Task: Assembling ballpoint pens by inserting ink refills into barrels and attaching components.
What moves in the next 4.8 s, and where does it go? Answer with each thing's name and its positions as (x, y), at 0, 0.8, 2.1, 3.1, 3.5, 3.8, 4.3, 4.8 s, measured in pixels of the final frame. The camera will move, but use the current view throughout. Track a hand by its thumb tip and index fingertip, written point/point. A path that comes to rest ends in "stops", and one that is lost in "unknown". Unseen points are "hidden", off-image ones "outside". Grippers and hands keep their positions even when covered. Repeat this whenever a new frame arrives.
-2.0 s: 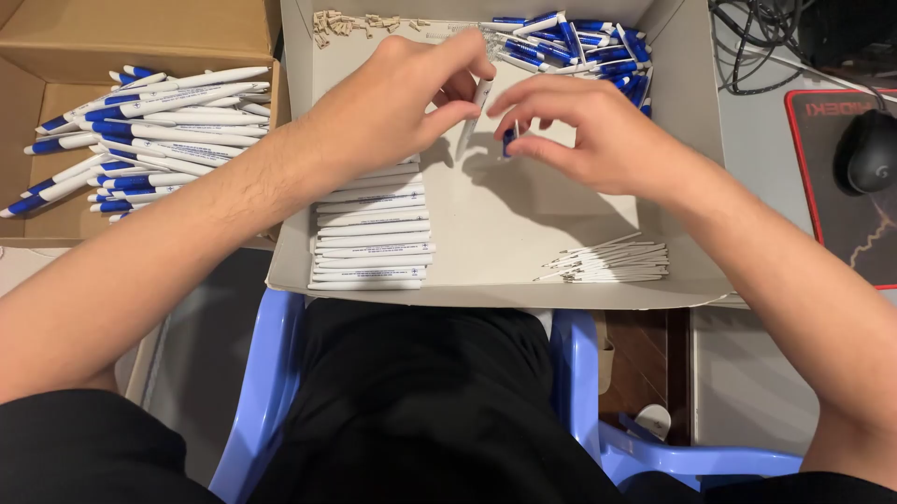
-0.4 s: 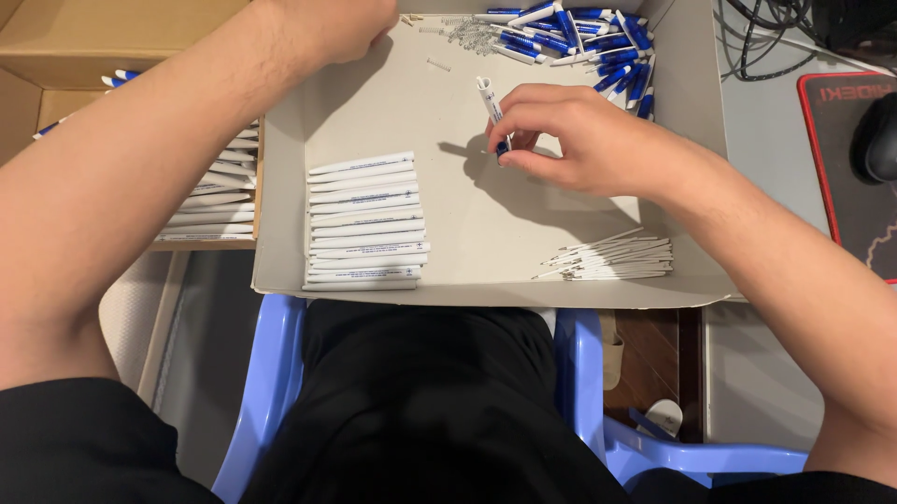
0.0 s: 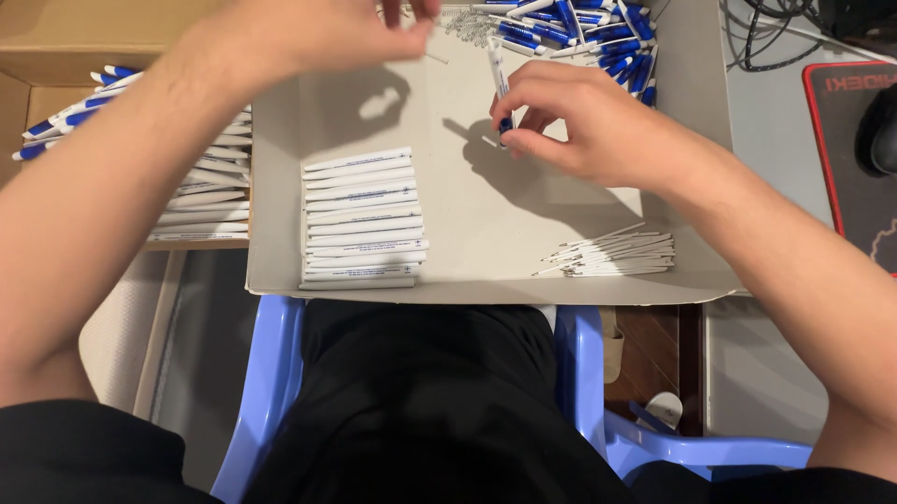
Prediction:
white pen barrel: (499, 77) (497, 81) (489, 91) (445, 128) (444, 131) (448, 135) (450, 133) (457, 141)
right hand: (506, 139)/(498, 131) (500, 156)/(494, 144) (501, 157)/(499, 145) (508, 136)/(499, 120) (509, 137)/(497, 122) (508, 137)/(495, 128) (507, 148)/(496, 124) (506, 145)/(494, 146)

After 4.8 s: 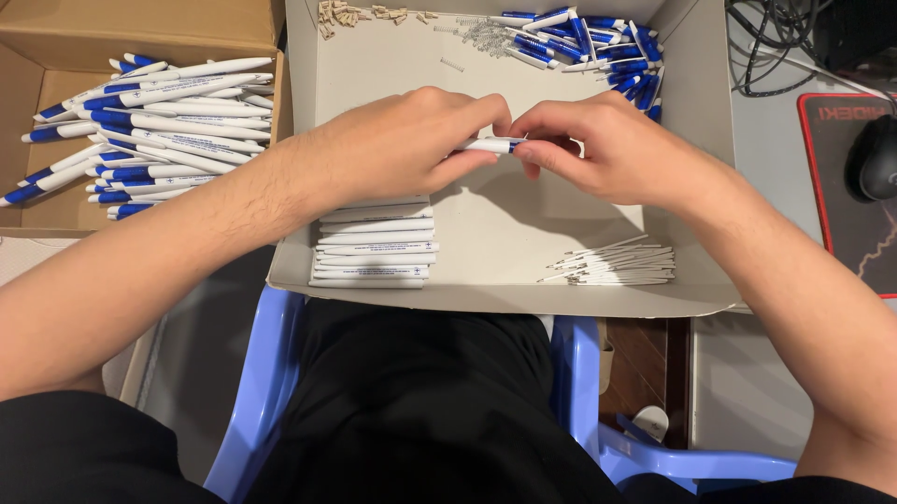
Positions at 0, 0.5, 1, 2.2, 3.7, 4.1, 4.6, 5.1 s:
left hand: (486, 159)/(490, 140) (483, 136)/(477, 130) (491, 158)/(497, 130) (492, 156)/(501, 128) (491, 145)/(488, 134) (495, 156)/(488, 140) (495, 144)/(475, 145) (490, 145)/(479, 139)
right hand: (524, 150)/(511, 150) (521, 146)/(515, 127) (527, 136)/(523, 145) (530, 124)/(529, 161) (526, 145)/(527, 137) (530, 128)/(547, 171) (520, 140)/(528, 149) (517, 150)/(520, 134)

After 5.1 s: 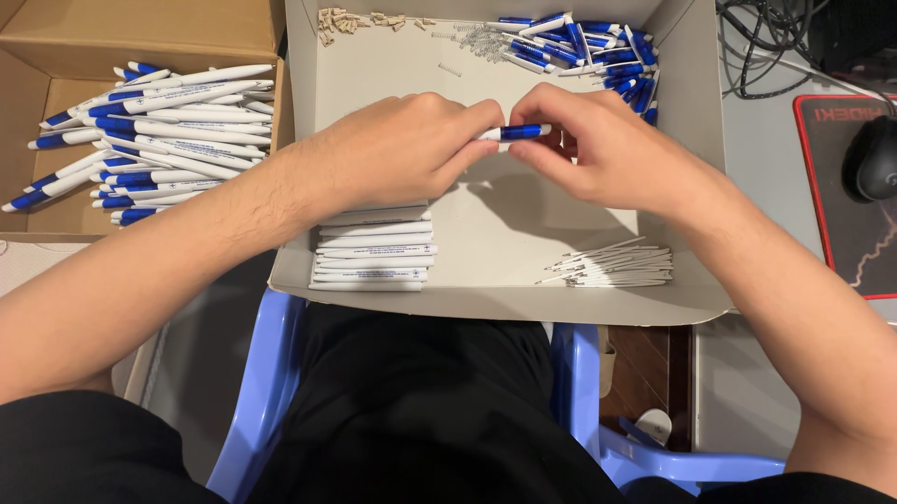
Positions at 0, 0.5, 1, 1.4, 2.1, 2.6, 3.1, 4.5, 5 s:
white pen barrel: (486, 134) (490, 134) (481, 136) (496, 135) (494, 139) (492, 137) (424, 8) hidden hidden
thin white ink refill: hidden hidden hidden hidden hidden hidden hidden (555, 208) (539, 177)
left hand: (487, 148)/(476, 142) (495, 146)/(497, 134) (494, 147)/(497, 124) (494, 146)/(476, 148) (494, 154)/(483, 142) (496, 154)/(466, 156) (426, 35)/(407, 50) unknown
right hand: (514, 152)/(517, 136) (523, 128)/(539, 174) (523, 135)/(529, 156) (526, 128)/(531, 147) (527, 124)/(549, 169) (523, 144)/(543, 156) (529, 152)/(552, 191) (579, 222)/(595, 222) (564, 184)/(556, 185)

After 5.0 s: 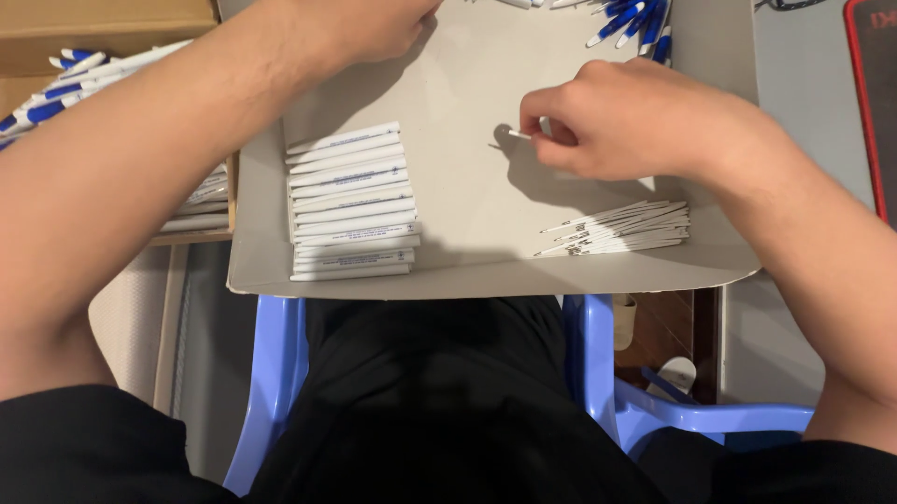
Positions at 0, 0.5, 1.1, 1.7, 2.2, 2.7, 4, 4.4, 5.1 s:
thin white ink refill: (524, 136) (511, 77) (512, 105) (524, 111) (529, 103) (531, 99) (510, 106) hidden hidden
small metal spring: hidden hidden (442, 117) (471, 121) (487, 111) (488, 106) hidden hidden hidden
white pen barrel: (343, 137) (343, 137) (343, 137) (343, 137) (343, 137) (363, 126) (424, 132) (426, 125) (392, 111)
right hand: (552, 143)/(544, 142) (537, 86)/(530, 89) (512, 106)/(503, 109) (509, 117)/(503, 109) (516, 102)/(517, 115) (517, 112)/(525, 103) (497, 113)/(461, 93) (496, 119)/(460, 68) (555, 35)/(528, 31)

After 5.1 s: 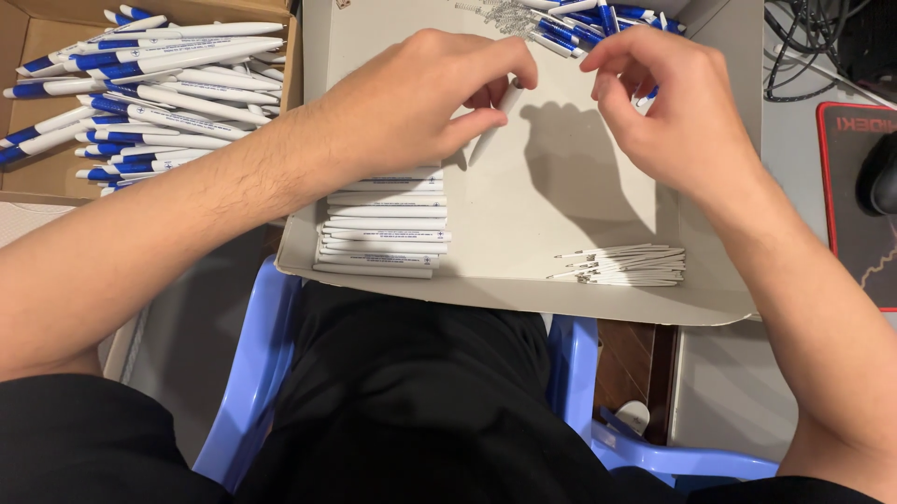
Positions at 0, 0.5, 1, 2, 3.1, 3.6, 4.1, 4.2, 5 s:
white pen barrel: (493, 119) (441, 64) (395, 15) (500, 75) (536, 96) (534, 91) (534, 70) (535, 68) (531, 129)
blue pen cap with white clip: hidden hidden hidden (573, 47) (567, 111) (566, 106) (562, 97) (563, 97) (561, 110)
left hand: (496, 121)/(519, 94) outside/(414, 8) (428, 7)/(411, 16) (493, 71)/(500, 32) unknown
right hand: (610, 83)/(587, 75) (572, 126)/(570, 109) (559, 81)/(572, 60) (570, 70)/(555, 69) (541, 113)/(561, 124) (541, 111)/(555, 121) (530, 104)/(578, 110) (529, 106)/(575, 111) (534, 125)/(524, 137)

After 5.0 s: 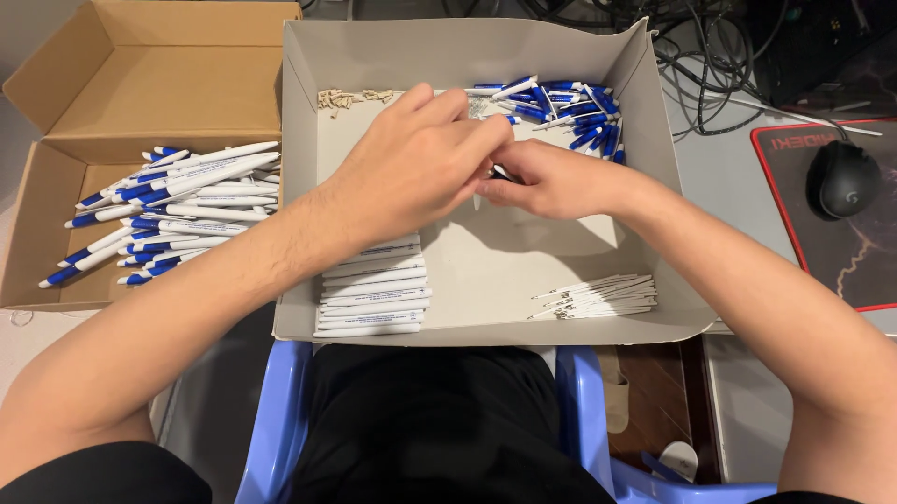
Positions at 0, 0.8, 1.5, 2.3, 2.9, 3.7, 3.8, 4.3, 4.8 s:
white pen barrel: (478, 193) (475, 196) (476, 167) (473, 168) (406, 147) (439, 195) (448, 193) (447, 216) (450, 223)
blue pen cap with white clip: (503, 174) (501, 181) (504, 177) (504, 173) (518, 170) (508, 181) (504, 193) (496, 207) (488, 220)
small beige plastic piece: hidden hidden (483, 121) (476, 119) (389, 109) (468, 187) (470, 188) (472, 215) hidden
left hand: (478, 151)/(475, 149) (477, 168)/(488, 147) (496, 175)/(473, 147) (500, 170)/(470, 154) (437, 159)/(399, 142) (442, 198)/(452, 195) (442, 201)/(452, 199) (441, 221)/(453, 224) (445, 231)/(456, 231)
right hand: (482, 189)/(478, 199) (480, 198)/(481, 209) (476, 197)/(482, 203) (493, 184)/(504, 203) (511, 159)/(463, 181) (513, 193)/(476, 178) (509, 205)/(476, 175) (496, 217)/(485, 211) (488, 232)/(488, 223)

